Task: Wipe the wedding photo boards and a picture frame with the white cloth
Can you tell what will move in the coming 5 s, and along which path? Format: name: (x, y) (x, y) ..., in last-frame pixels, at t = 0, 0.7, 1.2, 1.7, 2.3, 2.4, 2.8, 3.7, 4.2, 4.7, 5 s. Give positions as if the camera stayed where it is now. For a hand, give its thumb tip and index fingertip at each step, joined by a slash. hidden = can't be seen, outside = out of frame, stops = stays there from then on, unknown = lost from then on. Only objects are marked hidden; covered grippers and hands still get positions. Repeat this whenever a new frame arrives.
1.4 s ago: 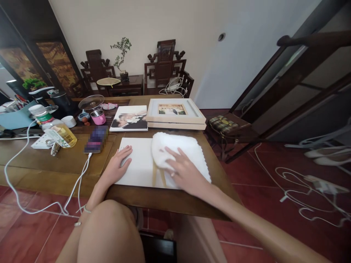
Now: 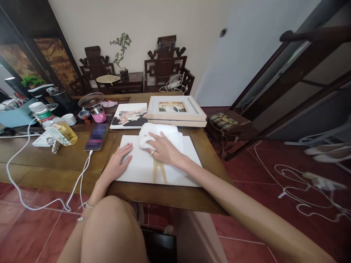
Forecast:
white cloth: (161, 137) (156, 146) (155, 176) (152, 138) (155, 148) (154, 139) (136, 133) (189, 156) (192, 153) (197, 139) (198, 164)
left hand: (132, 156)/(135, 147) (132, 156)/(136, 147) (129, 155)/(136, 147) (126, 149)/(129, 140) (130, 152)/(133, 147) (131, 154)/(133, 147) stops
right hand: (148, 150)/(144, 147) (146, 164)/(141, 161) (138, 204)/(135, 195) (136, 152)/(133, 148) (154, 168)/(147, 168) (145, 154)/(141, 153) (121, 141)/(123, 139) (184, 171)/(182, 174) (185, 167)/(181, 171) (208, 155)/(191, 160) (209, 188)/(189, 189)

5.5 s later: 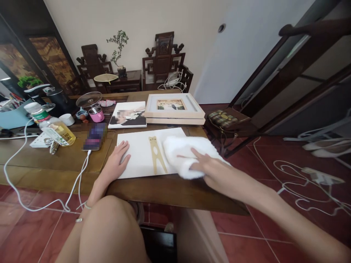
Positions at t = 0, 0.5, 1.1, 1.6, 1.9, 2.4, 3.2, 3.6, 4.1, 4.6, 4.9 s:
white cloth: (192, 154) (190, 151) (180, 132) (198, 174) (178, 135) (199, 178) (173, 177) (161, 137) (162, 174) (155, 136) (159, 169)
right hand: (214, 176)/(188, 176) (204, 173)/(180, 172) (186, 146)/(170, 144) (213, 200)/(190, 200) (185, 150)/(169, 148) (205, 203)/(182, 199) (174, 198)/(159, 199) (166, 153)/(150, 150) (162, 197)/(146, 194) (151, 153)/(140, 147) (158, 192)/(143, 187)

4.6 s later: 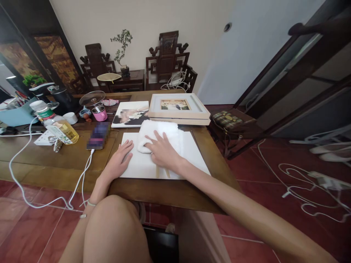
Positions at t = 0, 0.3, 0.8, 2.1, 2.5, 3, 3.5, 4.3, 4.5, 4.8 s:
white cloth: (160, 136) (164, 169) (159, 136) (156, 131) (195, 160) (192, 134) (207, 181) (195, 149) (203, 177) (195, 150)
right hand: (156, 153)/(144, 147) (163, 193)/(148, 187) (155, 153)/(144, 148) (156, 141)/(145, 140) (202, 186)/(182, 181) (192, 151)/(178, 147) (223, 213)/(203, 213) (203, 171)/(186, 170) (220, 210)/(198, 207) (207, 179)/(189, 178)

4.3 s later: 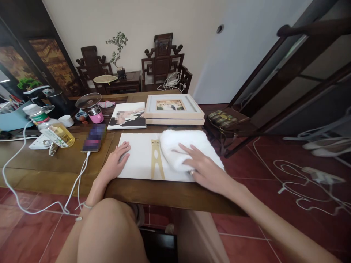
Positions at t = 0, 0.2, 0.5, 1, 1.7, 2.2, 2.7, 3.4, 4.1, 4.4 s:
white cloth: (189, 149) (197, 177) (188, 151) (187, 149) (183, 140) (191, 164) (184, 137) (192, 167) (168, 173) (163, 158)
right hand: (196, 171)/(180, 170) (213, 209)/(192, 207) (200, 178)/(183, 178) (189, 171)/(174, 169) (185, 157)/(171, 155) (191, 190)/(175, 184) (186, 153)/(173, 151) (204, 191)/(184, 190) (171, 202)/(152, 197) (173, 182)/(153, 180)

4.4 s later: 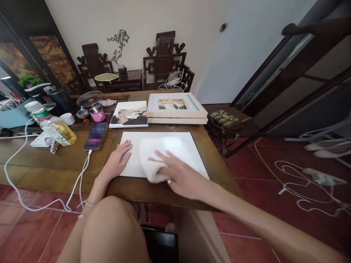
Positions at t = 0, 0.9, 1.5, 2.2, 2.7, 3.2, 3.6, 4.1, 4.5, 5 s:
white cloth: (166, 157) (165, 163) (162, 165) (159, 141) (155, 172) (176, 161) (185, 160) (196, 164) (186, 145) (183, 184)
right hand: (176, 181)/(157, 178) (180, 190)/(158, 187) (164, 190)/(147, 185) (159, 161)/(145, 156) (159, 200)/(141, 194) (182, 188)/(162, 184) (207, 181)/(185, 182) (202, 189)/(183, 187) (186, 165)/(171, 161) (189, 215)/(173, 213)

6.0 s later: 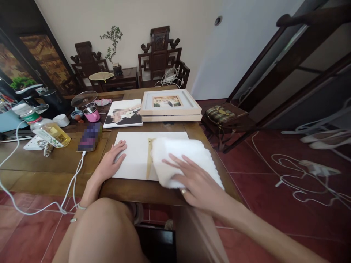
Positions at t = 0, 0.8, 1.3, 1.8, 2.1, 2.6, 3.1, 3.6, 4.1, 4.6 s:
white cloth: (185, 162) (185, 154) (182, 155) (190, 137) (182, 157) (191, 148) (187, 174) (183, 142) (187, 167) (188, 147)
right hand: (187, 187)/(170, 184) (186, 175)/(170, 172) (177, 180)/(164, 174) (185, 154)/(174, 150) (177, 182)/(163, 177) (189, 169)/(176, 168) (190, 203)/(177, 204) (180, 160)/(168, 158) (198, 194)/(180, 195) (185, 169)/(172, 166)

